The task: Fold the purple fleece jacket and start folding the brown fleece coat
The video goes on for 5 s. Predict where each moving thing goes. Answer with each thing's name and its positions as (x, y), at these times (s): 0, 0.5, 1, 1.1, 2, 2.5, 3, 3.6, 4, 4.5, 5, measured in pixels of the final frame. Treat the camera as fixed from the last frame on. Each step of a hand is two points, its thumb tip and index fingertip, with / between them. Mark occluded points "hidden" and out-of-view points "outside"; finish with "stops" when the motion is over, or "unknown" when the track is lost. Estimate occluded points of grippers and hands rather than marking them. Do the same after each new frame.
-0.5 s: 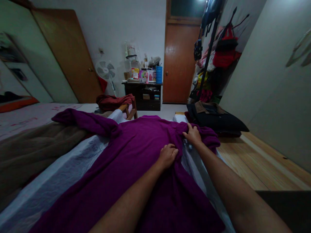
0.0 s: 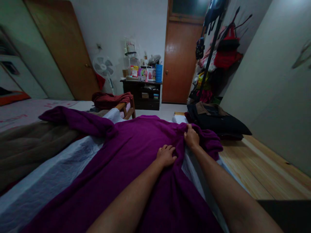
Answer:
purple fleece jacket: (141, 157) (143, 154) (142, 152) (142, 152) (142, 152) (142, 152) (142, 153) (139, 164) (135, 168) (134, 173) (136, 173)
left hand: (177, 156)/(177, 149) (175, 146)/(174, 136) (175, 145)/(171, 136) (175, 145)/(171, 136) (175, 144)/(171, 135) (175, 145)/(172, 138) unknown
right hand: (185, 133)/(186, 128) (176, 129)/(173, 126) (172, 124)/(172, 123) (171, 124)/(172, 123) (170, 124)/(171, 124) (170, 121)/(169, 120) (171, 133)/(168, 132) (182, 193)/(182, 183) (194, 189)/(195, 186) (207, 220)/(204, 204) outside/(204, 212)

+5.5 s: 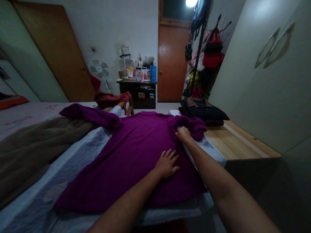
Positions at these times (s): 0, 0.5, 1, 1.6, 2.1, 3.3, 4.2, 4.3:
left hand: (180, 168)/(180, 156) (180, 165)/(180, 155) (178, 149)/(177, 141) (178, 149)/(178, 142) (180, 151)/(179, 144) (159, 182)/(166, 177) (130, 198)/(136, 195) (124, 198)/(129, 197)
right hand: (176, 133)/(178, 131) (177, 130)/(177, 128) (177, 139)/(179, 137) (181, 147)/(182, 141) (184, 158)/(185, 156) (195, 164)/(194, 156) (198, 166)/(192, 159) (196, 165)/(192, 159)

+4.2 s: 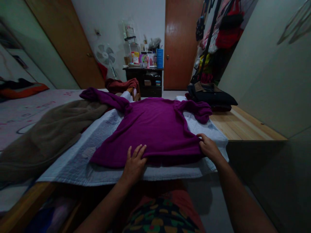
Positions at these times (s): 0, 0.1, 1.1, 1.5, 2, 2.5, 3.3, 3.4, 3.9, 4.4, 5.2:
left hand: (143, 162)/(148, 160) (138, 161)/(142, 161) (95, 161)/(100, 156) (107, 165)/(114, 165) (165, 152)/(165, 145) (173, 147)/(174, 138) (183, 141)/(181, 132) (183, 141)/(181, 132) (185, 137)/(183, 131) (187, 145)/(186, 136) (144, 163)/(150, 156)
right hand: (200, 142)/(195, 137) (198, 141)/(195, 137) (199, 144)/(198, 143) (193, 139)/(197, 141) (191, 131)/(192, 130) (183, 122)/(186, 121) (183, 117)/(185, 118) (183, 122)/(185, 121) (192, 135)/(192, 135) (197, 149)/(195, 139) (160, 150)/(157, 147)

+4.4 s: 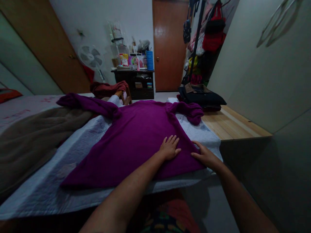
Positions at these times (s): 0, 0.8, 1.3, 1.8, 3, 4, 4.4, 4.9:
left hand: (181, 150)/(179, 140) (135, 176)/(141, 166) (131, 170)/(141, 158) (96, 186)/(111, 175) (80, 164)/(85, 160) (126, 148)/(126, 139) (130, 146)/(126, 138) (130, 147)/(126, 138)
right hand: (192, 153)/(189, 143) (152, 158)/(149, 155) (149, 177)/(146, 155) (148, 171)/(148, 165) (146, 158)/(145, 150) (146, 158)/(146, 149) (146, 149)/(147, 145) (140, 134)/(143, 130)

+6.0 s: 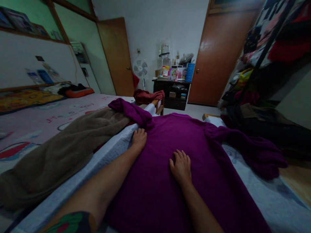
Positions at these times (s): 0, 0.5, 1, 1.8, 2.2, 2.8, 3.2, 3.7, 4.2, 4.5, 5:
left hand: (146, 135)/(147, 135) (158, 141)/(156, 135) (155, 136)/(152, 132) (162, 131)/(157, 127) (165, 134)/(164, 130) (160, 146)/(156, 139) (169, 159)/(166, 149) (169, 160)/(167, 149) (169, 160)/(167, 149) (169, 160)/(167, 150) (189, 155)/(190, 149)
right hand: (172, 159)/(174, 153) (172, 159)/(173, 153) (172, 159)/(173, 153) (171, 159)/(173, 153) (172, 159)/(173, 153) (171, 159)/(173, 152) (178, 159)/(183, 151) (184, 158)/(190, 153) (185, 148)/(187, 144) (193, 149)/(197, 144) (207, 143)/(206, 138)

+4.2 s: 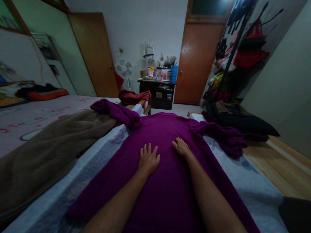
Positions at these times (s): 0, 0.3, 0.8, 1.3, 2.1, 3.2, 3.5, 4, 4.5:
purple fleece jacket: (162, 151) (162, 151) (164, 149) (165, 148) (164, 147) (164, 147) stops
left hand: (159, 156)/(157, 146) (159, 156)/(157, 147) (177, 149)/(178, 143) (185, 151)/(185, 145) (184, 152)/(180, 141) (174, 145)/(173, 140) (173, 146)/(170, 139) (169, 142)/(169, 137) (171, 142)/(170, 137)
right hand: (173, 143)/(175, 140) (180, 144)/(183, 139) (191, 136)/(190, 132) (206, 141)/(203, 140) (201, 141)/(199, 141) (181, 140)/(182, 136) (185, 142)/(190, 138) (173, 133)/(175, 130) (176, 131)/(179, 127)

